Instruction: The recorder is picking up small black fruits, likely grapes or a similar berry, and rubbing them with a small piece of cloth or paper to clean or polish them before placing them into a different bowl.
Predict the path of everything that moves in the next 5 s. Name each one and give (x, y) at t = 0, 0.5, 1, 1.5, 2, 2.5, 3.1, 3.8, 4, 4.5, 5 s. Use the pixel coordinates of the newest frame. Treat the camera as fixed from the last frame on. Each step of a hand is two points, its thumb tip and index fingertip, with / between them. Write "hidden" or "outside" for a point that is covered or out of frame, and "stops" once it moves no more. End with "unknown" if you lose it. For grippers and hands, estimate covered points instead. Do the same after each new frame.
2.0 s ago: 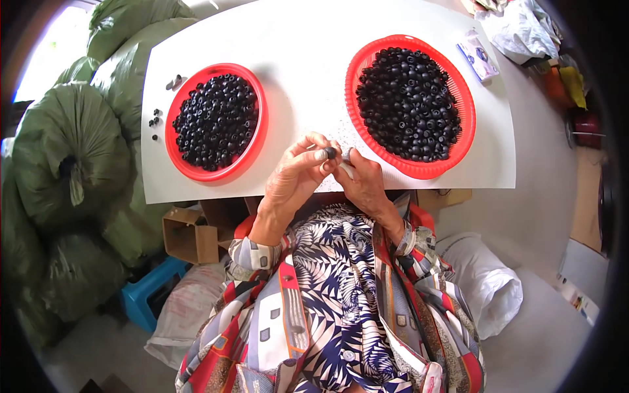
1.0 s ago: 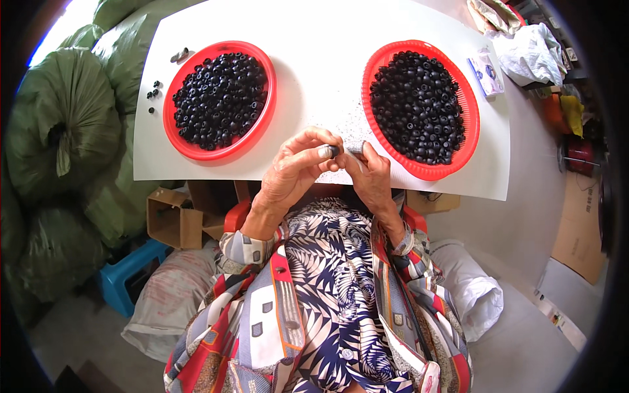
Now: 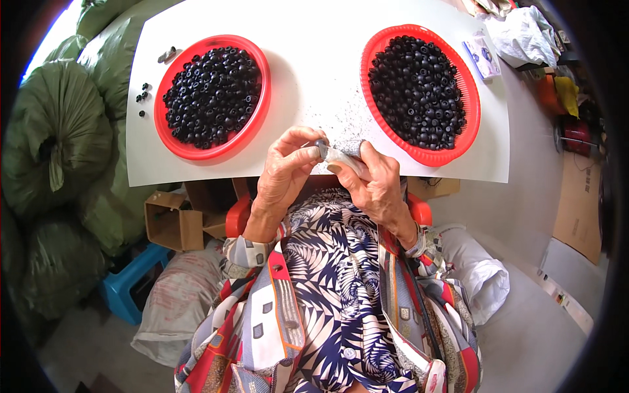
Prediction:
small knife with white wrapped handle: (344, 160) (341, 160) (325, 153) (328, 144) (336, 146) (337, 149) (333, 159) (332, 162) stops
small black bead: (321, 145) (319, 146) (302, 140) (296, 140) (296, 141) (300, 143) (303, 143) (311, 148) (311, 148) (310, 150) (306, 152)
left hand: (314, 152)/(313, 137) (313, 156)/(309, 140) (305, 149)/(298, 142) (293, 145)/(292, 134) (289, 143)/(292, 131) (293, 146)/(297, 136) (299, 148)/(299, 135) (304, 153)/(304, 142) (303, 154)/(304, 142) (303, 154)/(304, 144) (303, 158)/(301, 148)
right hand: (333, 168)/(351, 162) (331, 166)/(349, 163) (319, 160)/(321, 156) (329, 147)/(343, 158) (337, 149)/(350, 157) (337, 153)/(349, 158) (330, 164)/(346, 164) (326, 176)/(319, 164) (325, 176)/(319, 166) (322, 171)/(325, 162) (318, 173)/(329, 166)

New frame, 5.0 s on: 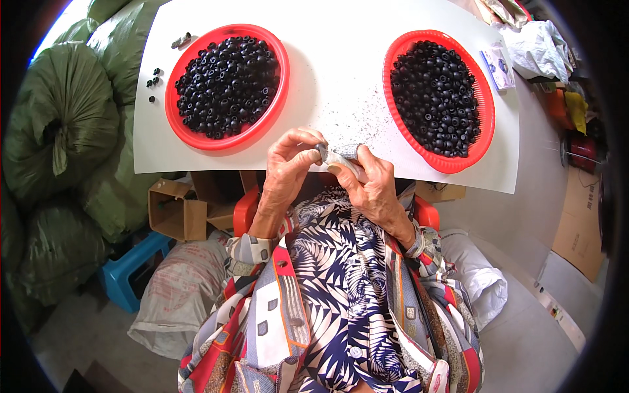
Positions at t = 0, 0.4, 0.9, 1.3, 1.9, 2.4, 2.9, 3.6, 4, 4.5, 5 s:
small knife with white wrapped handle: (341, 161) (339, 146) (344, 147) (350, 150) (344, 152) (343, 150) (342, 156) (347, 157) (348, 162) stops
small black bead: hidden hidden hidden hidden hidden hidden hidden (383, 135) (352, 114) (368, 113) (337, 120)
left hand: (317, 155)/(315, 144) (305, 147)/(308, 141) (308, 148)/(313, 139) (316, 144)/(320, 137) (251, 91)/(245, 88) (408, 116)/(418, 109) (408, 124)/(416, 116) (381, 138)/(385, 128) (346, 118)/(347, 106) (360, 117)/(369, 99) (331, 124)/(336, 113)
right hand: (331, 171)/(343, 165) (341, 149)/(357, 160) (346, 150)/(361, 160) (351, 154)/(366, 166) (342, 158)/(353, 160) (333, 164)/(340, 159) (335, 167)/(331, 158) (338, 161)/(343, 152) (339, 163)/(349, 162) (341, 162)/(354, 160) (346, 171)/(341, 154)

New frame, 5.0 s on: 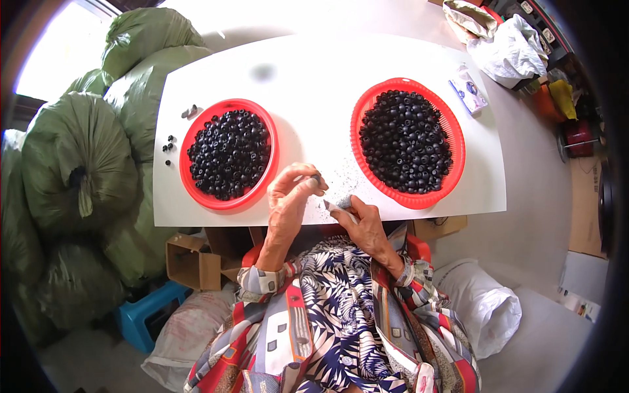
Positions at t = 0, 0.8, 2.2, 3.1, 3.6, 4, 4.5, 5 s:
small knife with white wrapped handle: (338, 210) (336, 204) (332, 212) (327, 210) (326, 208) (324, 212) (326, 211) (324, 193)
small black bead: (316, 180) (313, 194) (313, 202) (307, 201) (306, 202) (305, 200) (305, 204) (305, 209)
left hand: (312, 183)/(314, 174) (310, 197)/(311, 185) (306, 206)/(307, 195) (303, 206)/(302, 196) stops
right hand: (334, 221)/(329, 207) (336, 211)/(350, 209) (324, 222)/(342, 215) (319, 221)/(336, 214) (318, 218)/(334, 211) (317, 222)/(329, 215) (318, 220)/(328, 214) (326, 202)/(324, 197)

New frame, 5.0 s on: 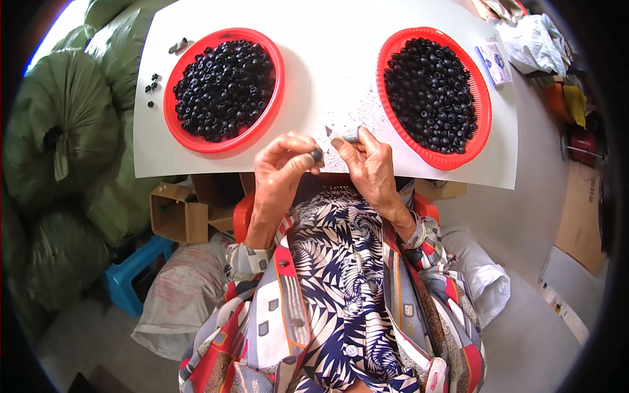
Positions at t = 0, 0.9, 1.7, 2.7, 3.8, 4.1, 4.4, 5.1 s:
small knife with white wrapped handle: (336, 138) (352, 154) (352, 153) (355, 153) (356, 154) (351, 156) (347, 157) (343, 156)
small black bead: (316, 154) (323, 142) (327, 149) (341, 154) hidden hidden hidden hidden
left hand: (310, 158)/(310, 147) (317, 144)/(329, 130) (321, 152)/(327, 142) (341, 162)/(345, 150) (236, 129)/(233, 122) (333, 119)/(338, 109) (403, 119)/(409, 110) (397, 120)/(400, 111)
right hand: (338, 148)/(335, 142) (357, 161)/(352, 155) (355, 160)/(352, 156) (355, 154)/(367, 164) (352, 156)/(359, 159) (348, 158)/(357, 161) (343, 160)/(338, 154) (341, 158)/(345, 150)

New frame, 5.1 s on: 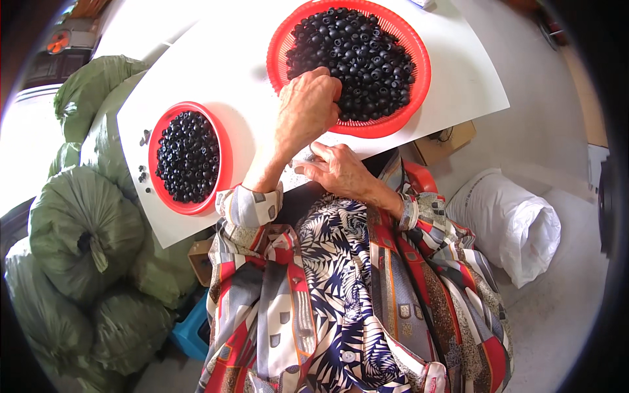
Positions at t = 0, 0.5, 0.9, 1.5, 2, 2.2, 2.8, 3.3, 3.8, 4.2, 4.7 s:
small knife with white wrapped handle: (304, 166) (306, 164) (325, 165) (323, 161) (323, 161) (318, 161) (299, 176) (295, 176) (292, 177) (292, 160) (294, 175)
small black bead: hidden (309, 124) (294, 145) (285, 152) (285, 158) (284, 158) (279, 168) (274, 173) (272, 176) (275, 191) (266, 176)
left hand: (332, 108)/(331, 97) (311, 131)/(308, 110) (295, 158)/(292, 138) (279, 156)/(284, 143) (281, 161)/(284, 151) (281, 164)/(280, 151) (272, 177)/(271, 163) (268, 178)/(267, 167) (266, 181)/(264, 170) (271, 194)/(268, 186) (260, 181)/(260, 172)
right hand: (300, 169)/(306, 159) (303, 168)/(316, 159) (307, 167)/(322, 160) (322, 173)/(305, 164) (318, 167)/(312, 159) (314, 165)/(321, 160) (296, 191)/(298, 180) (291, 190)/(301, 178) (290, 189)/(304, 176) (289, 167)/(305, 165) (286, 183)/(307, 174)

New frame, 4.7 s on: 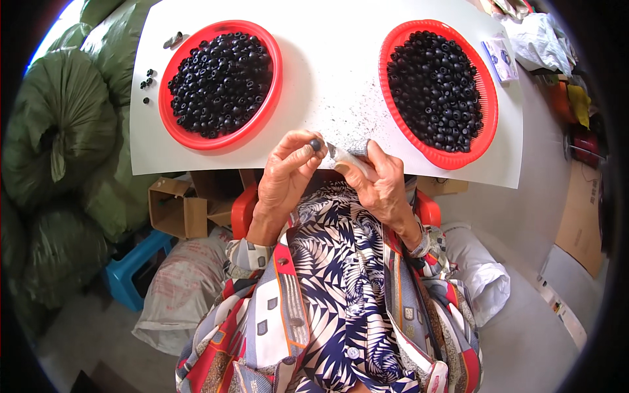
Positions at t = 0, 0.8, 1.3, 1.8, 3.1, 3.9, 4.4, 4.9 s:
small knife with white wrapped handle: (347, 159) (335, 168) (325, 172) (337, 140) (363, 152) (357, 148) (354, 143) (359, 152)
small black bead: (316, 145) (314, 159) (303, 164) (303, 173) (313, 145) hidden hidden hidden
left hand: (307, 148)/(310, 138) (303, 155)/(312, 152) (294, 162)/(296, 160) (297, 174)/(302, 172) (307, 146)/(309, 138) (373, 96)/(379, 86) (418, 122)/(425, 114) (370, 134)/(381, 121)
right hand: (338, 164)/(358, 164) (327, 179)/(354, 173) (316, 182)/(339, 176) (341, 144)/(344, 144) (362, 153)/(381, 165) (350, 151)/(363, 155) (347, 150)/(354, 145) (349, 152)/(363, 156)

